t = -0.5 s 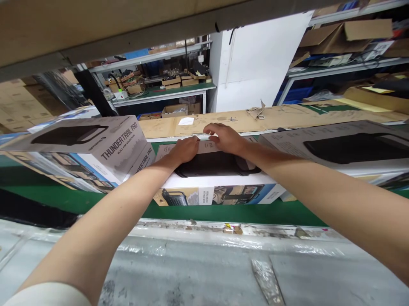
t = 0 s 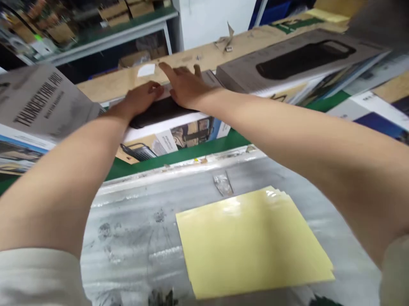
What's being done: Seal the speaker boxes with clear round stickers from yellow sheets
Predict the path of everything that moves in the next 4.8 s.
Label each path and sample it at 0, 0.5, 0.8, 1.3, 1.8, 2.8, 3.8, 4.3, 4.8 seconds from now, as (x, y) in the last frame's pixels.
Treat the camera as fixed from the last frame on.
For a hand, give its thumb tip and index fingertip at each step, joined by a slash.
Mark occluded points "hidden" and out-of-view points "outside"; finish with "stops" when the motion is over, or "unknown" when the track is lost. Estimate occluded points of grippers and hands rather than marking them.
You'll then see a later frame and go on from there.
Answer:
speaker box with grey-looking top: (173, 123) (164, 118) (164, 118) (164, 118) (164, 118) (164, 118) (124, 134) (122, 135) (115, 137)
clear round sticker: hidden hidden hidden hidden hidden (192, 221) (210, 150) (168, 97) (166, 107)
left hand: (161, 87)/(157, 89) (172, 125)/(160, 114) (178, 218)/(186, 208) (190, 216)/(194, 209) (187, 215)/(187, 203) (191, 217)/(193, 209) (191, 121)/(182, 122) (174, 114)/(159, 97) (169, 114)/(156, 100)
right hand: (174, 92)/(163, 76) (215, 232)/(209, 237) (194, 228)/(194, 232) (201, 230)/(195, 233) (193, 228)/(186, 224) (200, 232)/(197, 240) (208, 149)/(213, 135) (164, 100)/(168, 92) (157, 99)/(162, 99)

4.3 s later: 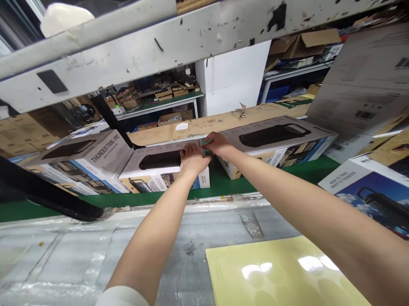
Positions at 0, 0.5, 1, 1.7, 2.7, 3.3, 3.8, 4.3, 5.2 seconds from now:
speaker box with grey-looking top: (165, 167) (162, 168) (160, 168) (133, 176) stops
speaker box with grey-looking top: (276, 144) (276, 144) (276, 144) (276, 144) (276, 144) (253, 146) (251, 145) (242, 149) (239, 155)
clear round sticker: hidden hidden hidden outside (313, 271) (265, 155) (255, 149) hidden hidden
left hand: (208, 156)/(198, 144) (205, 156)/(196, 146) (201, 158)/(202, 151) (245, 274)/(251, 271) (244, 247)/(259, 257) (248, 159)/(252, 150) (244, 159)/(248, 149) (242, 161)/(249, 148) (255, 287)/(258, 287)

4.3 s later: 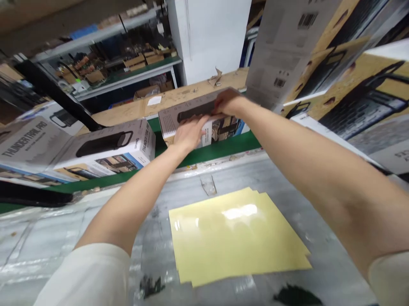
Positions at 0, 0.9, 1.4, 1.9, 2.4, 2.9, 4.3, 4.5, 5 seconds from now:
speaker box with grey-looking top: (201, 119) (197, 126) (197, 126) (197, 126) (191, 123) (189, 122) hidden (171, 135) (171, 135)
clear round sticker: hidden hidden (195, 260) (204, 237) (142, 123) (143, 127) hidden hidden hidden
left hand: (203, 132)/(210, 118) (204, 232)/(206, 232) (203, 232)/(206, 233) (196, 215)/(196, 209) (154, 133)/(154, 127) (151, 136)/(150, 127) unknown
right hand: (211, 113)/(215, 113) (203, 263)/(200, 276) (205, 269)/(192, 272) (202, 215)/(215, 218) (143, 124)/(142, 117) (145, 127)/(138, 121) (203, 169)/(200, 158) (213, 245)/(212, 251) (220, 260)/(210, 263)

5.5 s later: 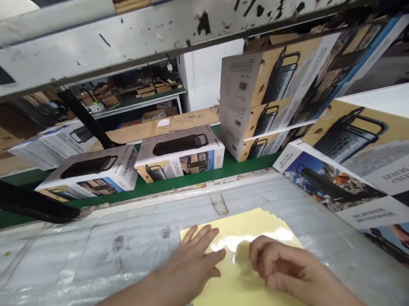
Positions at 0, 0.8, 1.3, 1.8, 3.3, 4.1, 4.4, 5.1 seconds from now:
speaker box with grey-looking top: (180, 153) (184, 156) (182, 156) hidden (161, 160) (144, 159) (140, 160) (137, 161)
clear round sticker: (254, 279) (168, 131) (167, 134) hidden hidden hidden hidden hidden
clear round sticker: hidden hidden hidden hidden (217, 243) (191, 148) (178, 139) (176, 145)
left hand: (218, 265)/(225, 251) (167, 135)/(167, 139) (165, 137)/(166, 138) unknown
right hand: (256, 275)/(269, 284) (170, 132)/(170, 127) (174, 135)/(167, 133) (191, 152)/(188, 146) (221, 242)/(224, 249) (187, 146)/(196, 143) (176, 139)/(182, 134) (173, 138)/(174, 141)

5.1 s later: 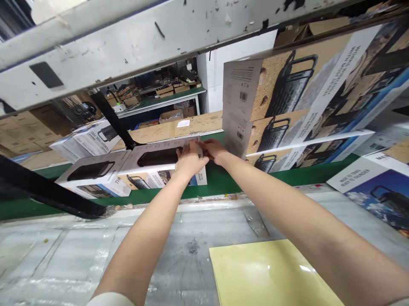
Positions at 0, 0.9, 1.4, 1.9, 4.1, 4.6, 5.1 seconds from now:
speaker box with grey-looking top: (163, 165) (155, 174) (156, 172) (156, 166) hidden hidden hidden
white-topped Bluetooth speaker box: hidden hidden hidden hidden hidden (194, 245) (164, 238)
left hand: (204, 157)/(198, 143) (201, 161)/(202, 162) (123, 170)/(109, 173) (125, 163)/(104, 162) outside outside/(92, 284) outside
right hand: (199, 140)/(199, 144) (195, 159)/(195, 163) (182, 161)/(187, 154) (191, 156)/(190, 155) unknown

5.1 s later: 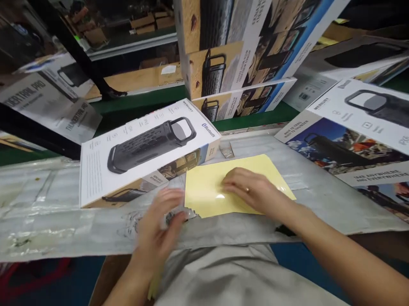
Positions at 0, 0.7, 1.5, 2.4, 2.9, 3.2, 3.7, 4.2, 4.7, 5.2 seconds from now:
white-topped Bluetooth speaker box: (147, 153) (147, 153) (148, 151) (179, 173) (183, 175) (181, 175) (181, 176) (180, 176) (180, 175) (171, 174)
clear round sticker: hidden (219, 190) (246, 166) (171, 131) (143, 138) (141, 134) (146, 137) (144, 138) (146, 137) hidden
left hand: (178, 206)/(172, 193) (210, 205)/(211, 191) (158, 153)/(163, 139) (146, 138)/(151, 140) (145, 140)/(149, 140) (145, 140)/(149, 141) (144, 140)/(149, 142) (144, 139)/(149, 142) (145, 139)/(149, 142) (144, 139)/(143, 132)
right hand: (225, 183)/(222, 187) (223, 195)/(217, 201) (242, 158)/(247, 156) (171, 124)/(176, 105) (142, 136)/(139, 126) (137, 137)/(137, 126) (143, 137)/(143, 126) (136, 135)/(139, 125) (147, 135)/(144, 127) (152, 145)/(145, 136)

